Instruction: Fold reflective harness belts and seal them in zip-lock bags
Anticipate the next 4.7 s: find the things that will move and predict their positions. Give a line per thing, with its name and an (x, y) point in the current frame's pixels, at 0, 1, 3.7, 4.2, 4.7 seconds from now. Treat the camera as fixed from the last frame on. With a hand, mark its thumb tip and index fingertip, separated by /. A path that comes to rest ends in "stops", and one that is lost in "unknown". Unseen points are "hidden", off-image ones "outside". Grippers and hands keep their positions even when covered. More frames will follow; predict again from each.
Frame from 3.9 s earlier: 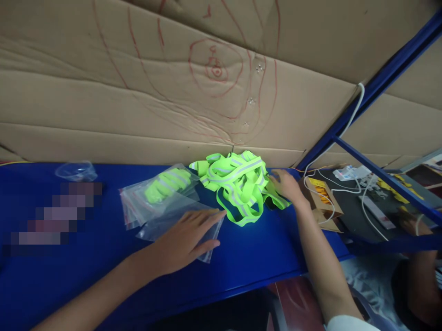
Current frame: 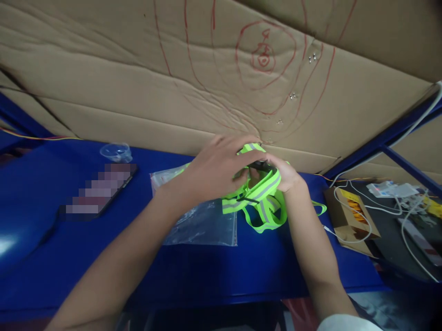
neon reflective harness belt: (254, 182) (243, 186) (207, 234) (209, 247) (218, 287)
left hand: (244, 165)/(264, 156) (242, 171)/(246, 156) unknown
right hand: (249, 153)/(248, 173) (252, 167)/(244, 153) (389, 252)/(381, 240) unknown

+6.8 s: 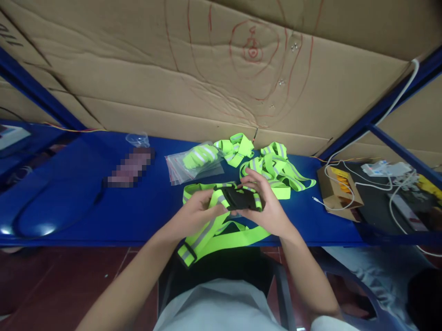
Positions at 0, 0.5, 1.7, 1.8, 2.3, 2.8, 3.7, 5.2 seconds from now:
neon reflective harness belt: (228, 213) (240, 190) (236, 150) (232, 146) (231, 140) (229, 143) (227, 154) (230, 152)
left hand: (232, 207)/(232, 202) (239, 157)/(235, 172) (247, 107)/(249, 114) (246, 107)/(246, 111) (235, 83)/(252, 101) (250, 112)/(245, 100) (251, 130)/(248, 111) (251, 138)/(255, 134)
right hand: (237, 210)/(247, 169) (263, 203)/(238, 184) (261, 103)/(257, 102) (257, 107)/(253, 102) (250, 118)/(243, 106) (251, 116)/(246, 116) (250, 119)/(245, 107) (249, 131)/(237, 115)

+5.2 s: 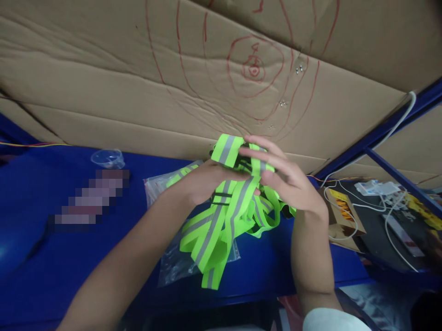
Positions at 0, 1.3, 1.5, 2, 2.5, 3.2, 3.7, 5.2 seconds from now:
neon reflective harness belt: (229, 198) (234, 172) (236, 171) (254, 166) (246, 185) (246, 174) (258, 157) (253, 165)
left hand: (256, 178)/(259, 169) (239, 162)/(247, 145) (240, 168)/(240, 129) (264, 178)/(271, 168) (242, 136)/(268, 148) (236, 176)/(242, 144) (262, 176)/(255, 145) (258, 172)/(254, 161)
right hand: (256, 176)/(241, 152) (259, 154)/(253, 135) (252, 155)/(248, 143) (273, 145)/(269, 133) (262, 165)/(261, 145) (251, 161)/(250, 139) (267, 141)/(260, 140) (247, 160)/(258, 137)

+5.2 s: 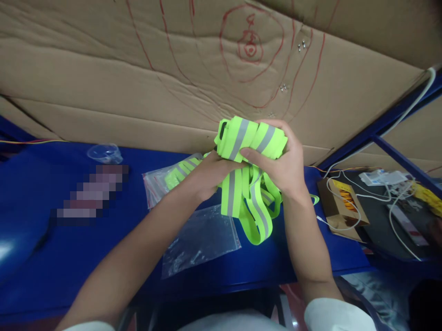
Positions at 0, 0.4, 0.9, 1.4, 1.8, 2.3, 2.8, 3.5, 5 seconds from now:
empty clear zip-lock bag: (200, 240) (200, 240) (200, 240) (200, 240) (200, 240) (200, 240) (200, 240) (200, 240) (205, 223)
neon reflective harness belt: (250, 156) (263, 149) (248, 167) (241, 153) (234, 154) (237, 141) (254, 140) (293, 143) (253, 254)
left hand: (256, 163)/(252, 152) (268, 175)/(269, 162) (245, 137)/(252, 145) (232, 159)/(234, 136) (225, 119)/(238, 132) (250, 144)/(236, 117) (270, 162)/(255, 119) (255, 218)/(241, 166) (232, 226)/(230, 224)
right hand: (243, 150)/(255, 125) (264, 135)/(279, 110) (248, 171)/(240, 148) (237, 154)/(242, 138) (242, 159)/(225, 144) (252, 137)/(251, 117) (249, 142)/(255, 122) (283, 147)/(299, 130) (260, 260)/(243, 238)

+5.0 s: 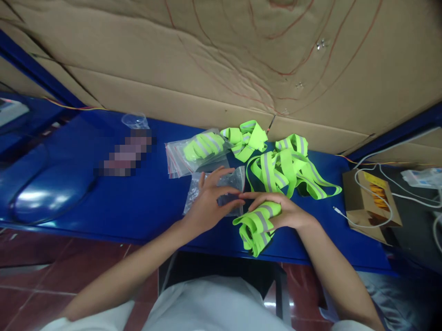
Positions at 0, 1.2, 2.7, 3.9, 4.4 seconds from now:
neon reflective harness belt: (257, 226) (254, 225) (241, 220) (252, 219) (268, 194)
left hand: (240, 199)/(239, 197) (241, 205)/(235, 209) (238, 200)/(228, 204) (225, 182)/(220, 182) (237, 213)/(243, 172)
right hand: (263, 233)/(250, 210) (258, 233)/(245, 217) (249, 223)/(234, 205) (257, 222)/(242, 208) (268, 195)/(268, 178)

